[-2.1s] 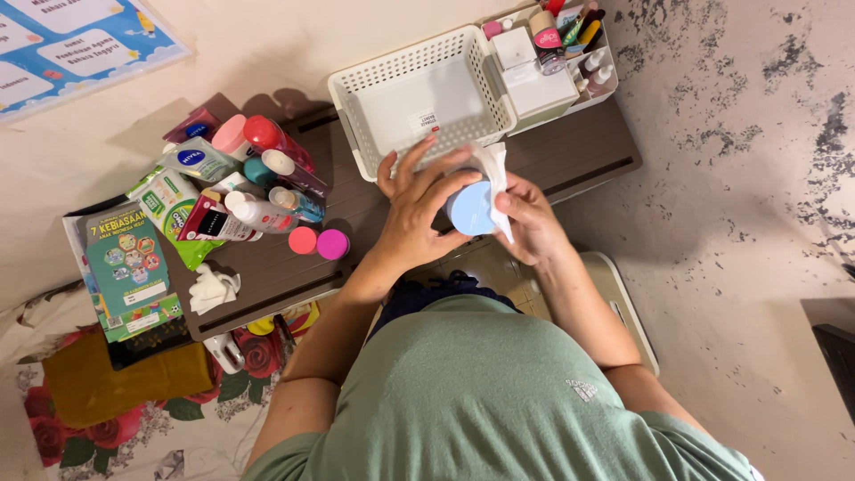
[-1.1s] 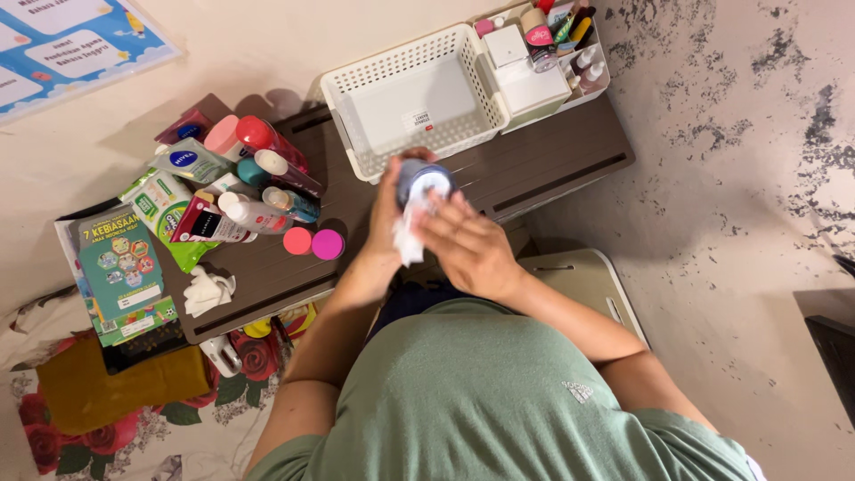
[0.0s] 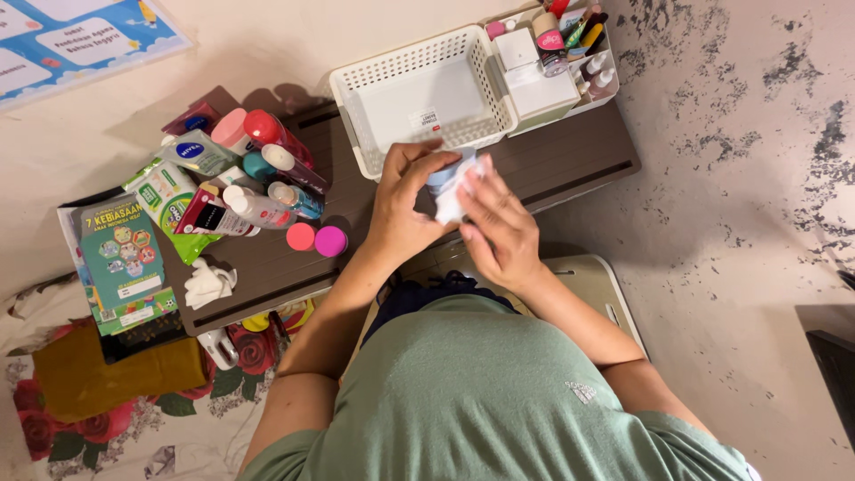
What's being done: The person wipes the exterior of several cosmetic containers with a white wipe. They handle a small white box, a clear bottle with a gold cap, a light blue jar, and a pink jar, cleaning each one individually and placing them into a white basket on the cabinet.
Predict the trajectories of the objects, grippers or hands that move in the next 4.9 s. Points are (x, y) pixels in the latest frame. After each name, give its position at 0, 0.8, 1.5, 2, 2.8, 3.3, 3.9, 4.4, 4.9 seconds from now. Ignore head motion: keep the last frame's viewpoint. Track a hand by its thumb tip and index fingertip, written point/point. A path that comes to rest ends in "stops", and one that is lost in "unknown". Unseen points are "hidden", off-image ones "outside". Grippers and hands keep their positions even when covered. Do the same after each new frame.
light blue jar: (449, 176) (461, 183) (461, 182) (457, 169) (461, 185) (460, 175) (471, 194) (438, 182) (452, 183)
white wipe: (454, 194) (490, 146) (494, 144) (458, 187) (490, 157) (459, 198) (483, 225) (495, 192) (460, 176)
left hand: (467, 205)/(453, 154) (464, 216)/(450, 159) (465, 208)/(450, 158) (467, 206)/(460, 151) (464, 211)/(450, 162) (470, 209)/(468, 161) (479, 225)/(450, 173) (459, 197)/(421, 159) (424, 165)/(448, 151)
right hand: (471, 217)/(468, 186) (482, 210)/(486, 167) (483, 215)/(487, 164) (459, 236)/(453, 193) (498, 214)/(485, 173) (462, 242)/(458, 202) (534, 189)/(482, 173) (513, 204)/(508, 162) (461, 224)/(459, 189)

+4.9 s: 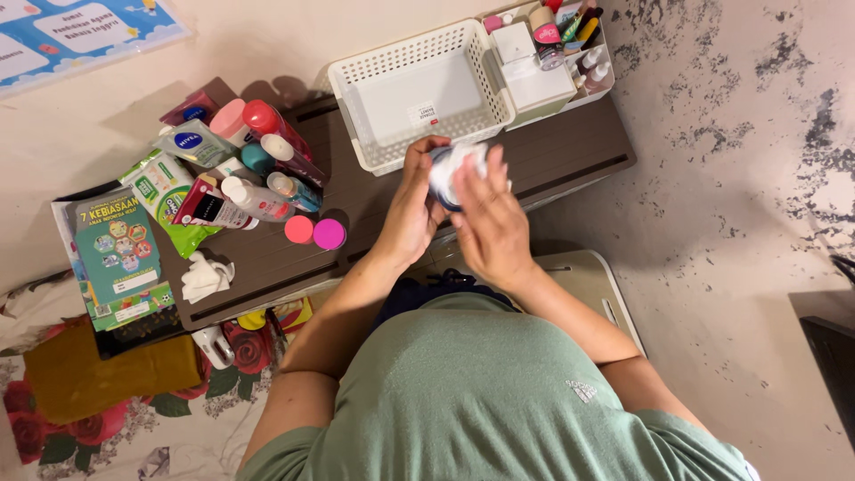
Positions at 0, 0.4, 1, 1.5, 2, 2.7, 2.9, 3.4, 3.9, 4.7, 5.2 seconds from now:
light blue jar: (449, 174) (451, 176) (436, 191) (452, 210) (448, 212) (443, 208) (444, 202) (459, 220) (472, 239) (439, 202) (418, 183)
white wipe: (457, 167) (517, 165) (488, 174) (501, 180) (469, 211) (459, 187) (447, 217) (478, 204) (483, 214) (449, 176) (429, 156)
left hand: (421, 155)/(445, 142) (463, 206)/(446, 140) (453, 214)/(431, 167) (468, 237)/(455, 181) (457, 237)/(454, 183) (452, 234)/(448, 178) (458, 228)/(444, 175) (470, 243)/(458, 190) (490, 255)/(470, 206) (453, 223)/(436, 167) (435, 205)/(415, 148)
right hand: (458, 215)/(456, 179) (523, 182)/(519, 161) (511, 187)/(495, 176) (490, 185)/(499, 157) (474, 210)/(466, 194) (473, 220)/(452, 201) (469, 229)/(444, 222) (500, 229)/(473, 220) (500, 245)/(476, 238) (465, 210)/(444, 201) (447, 178)/(427, 169)

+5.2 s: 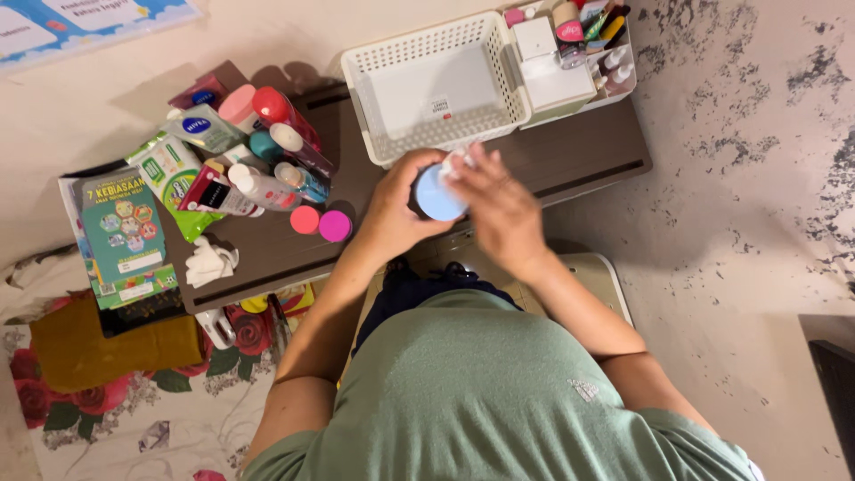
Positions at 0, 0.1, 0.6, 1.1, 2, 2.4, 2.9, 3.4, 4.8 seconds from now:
light blue jar: (440, 194) (431, 192) (440, 187) (431, 186) (448, 193) (422, 177) (438, 191) (457, 157) (541, 61)
white wipe: (453, 167) (448, 173) (434, 211) (460, 207) (474, 177) (494, 179) (454, 167) (508, 181) (530, 209)
left hand: (454, 216)/(439, 158) (449, 214)/(438, 158) (450, 215)/(442, 157) (441, 214)/(434, 153) (464, 235)/(450, 162) (420, 186)/(425, 164) (422, 170)/(449, 178) (436, 132)/(471, 161) (541, 87)/(549, 35)
right hand: (469, 191)/(450, 181) (459, 206)/(436, 196) (457, 223)/(434, 221) (487, 217)/(463, 219) (493, 198)/(478, 160) (517, 191)/(494, 172) (474, 200)/(450, 175) (527, 211)/(509, 174) (536, 229)/(529, 206)

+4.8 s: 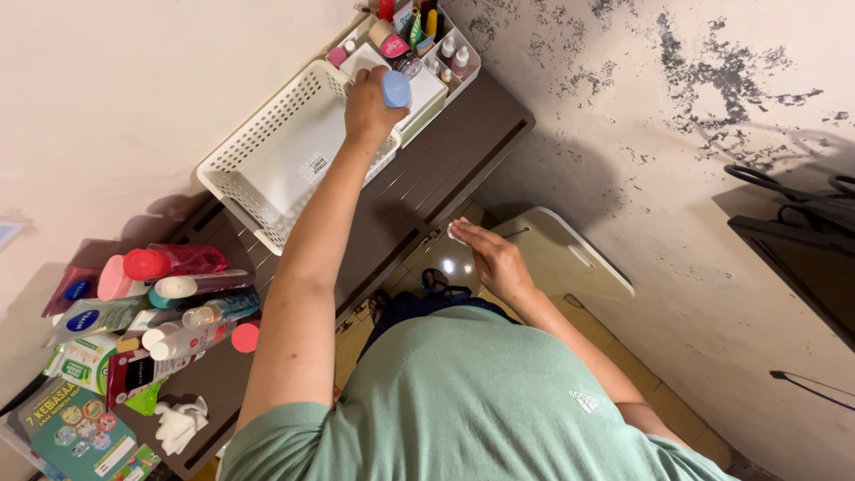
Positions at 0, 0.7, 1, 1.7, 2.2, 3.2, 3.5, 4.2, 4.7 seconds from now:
light blue jar: (394, 91) (392, 101) (416, 111) stops
white wipe: (456, 231) (449, 225) (440, 232) (372, 331) (398, 313) (449, 269) (443, 257) (361, 306) (362, 248)
jar with magenta lid: (280, 351) (280, 351) (280, 351) (280, 351) (322, 388) (421, 296) (438, 303) (336, 286) (315, 290)
left hand: (408, 112)/(388, 66) (405, 129)/(368, 70) (384, 206)/(368, 181) (324, 382)/(282, 385) (344, 366)/(310, 359) (452, 282)/(398, 259) (456, 281)/(410, 262) (372, 270)/(326, 248) (348, 278)/(326, 232)
right hand: (471, 244)/(453, 229) (469, 240)/(448, 227) (459, 233)/(432, 222) (375, 324)/(355, 322) (403, 305)/(384, 300) (471, 267)/(450, 277) (473, 264)/(448, 273) (404, 301)/(369, 316) (382, 252)/(361, 239)

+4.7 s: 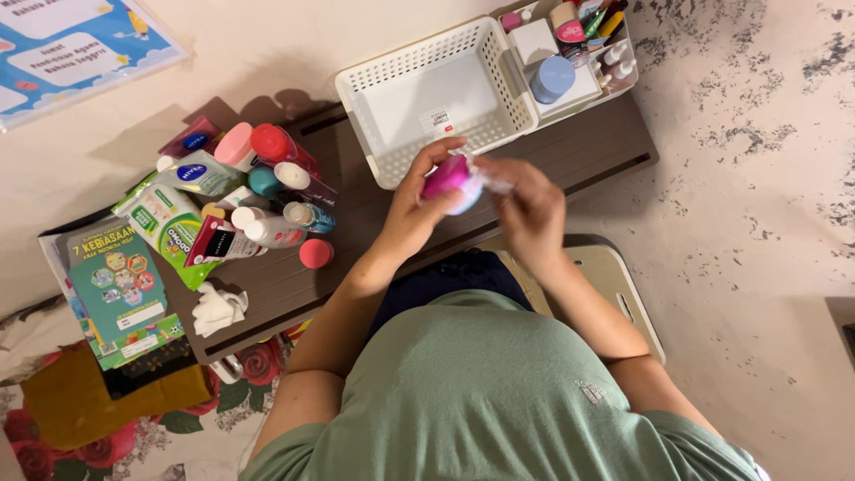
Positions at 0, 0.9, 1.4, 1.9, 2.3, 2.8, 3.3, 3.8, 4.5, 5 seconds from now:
white wipe: (486, 175) (458, 199) (454, 189) (480, 200) (493, 177) (489, 192) (477, 207) (470, 212) (481, 221) (479, 221)
jar with magenta lid: (453, 183) (461, 173) (471, 167) (449, 180) (477, 196) (482, 180) (468, 183) (472, 185) (476, 182) (481, 183)
left hand: (461, 196)/(459, 145) (439, 147)/(473, 155) (435, 142)/(482, 152) (422, 137)/(475, 164) (456, 153)/(502, 180) (454, 144)/(502, 163) (437, 145)/(483, 164) (445, 152)/(489, 167) (448, 159)/(485, 158) (451, 160)/(488, 159)
right hand: (500, 188)/(492, 165) (461, 202)/(454, 195) (467, 204)/(455, 205) (473, 216)/(470, 215) (507, 194)/(496, 185) (492, 211)/(487, 201) (491, 211)/(470, 214) (474, 220)/(468, 213) (488, 214)/(483, 214) (482, 227)/(481, 223)

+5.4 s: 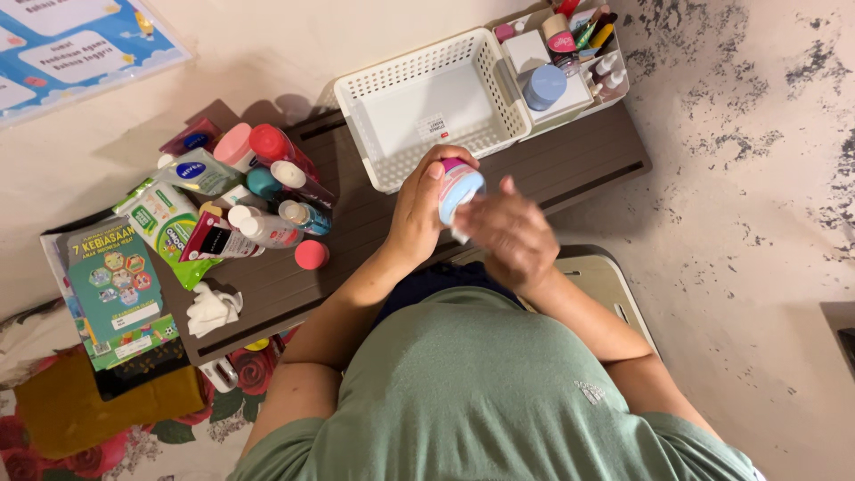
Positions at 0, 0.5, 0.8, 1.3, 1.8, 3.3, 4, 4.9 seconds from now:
white wipe: (462, 227) (457, 234) (475, 199) (450, 199) (471, 185) (490, 162) (522, 171) (504, 162)
jar with magenta lid: (458, 188) (463, 190) (457, 197) (461, 181) (449, 181) (466, 178) (488, 176) (484, 169)
left hand: (431, 161)/(471, 166) (436, 167)/(475, 168) (432, 158)/(475, 177) (430, 156)/(469, 164) (408, 158)/(463, 158) (468, 197)/(468, 147) (488, 199)/(484, 163) (486, 197)/(481, 159)
right hand: (467, 222)/(462, 217) (465, 225)/(458, 224) (473, 219)/(469, 212) (450, 230)/(442, 222) (485, 197)/(473, 183) (509, 191)/(494, 160) (515, 188)/(521, 154) (499, 195)/(495, 175)

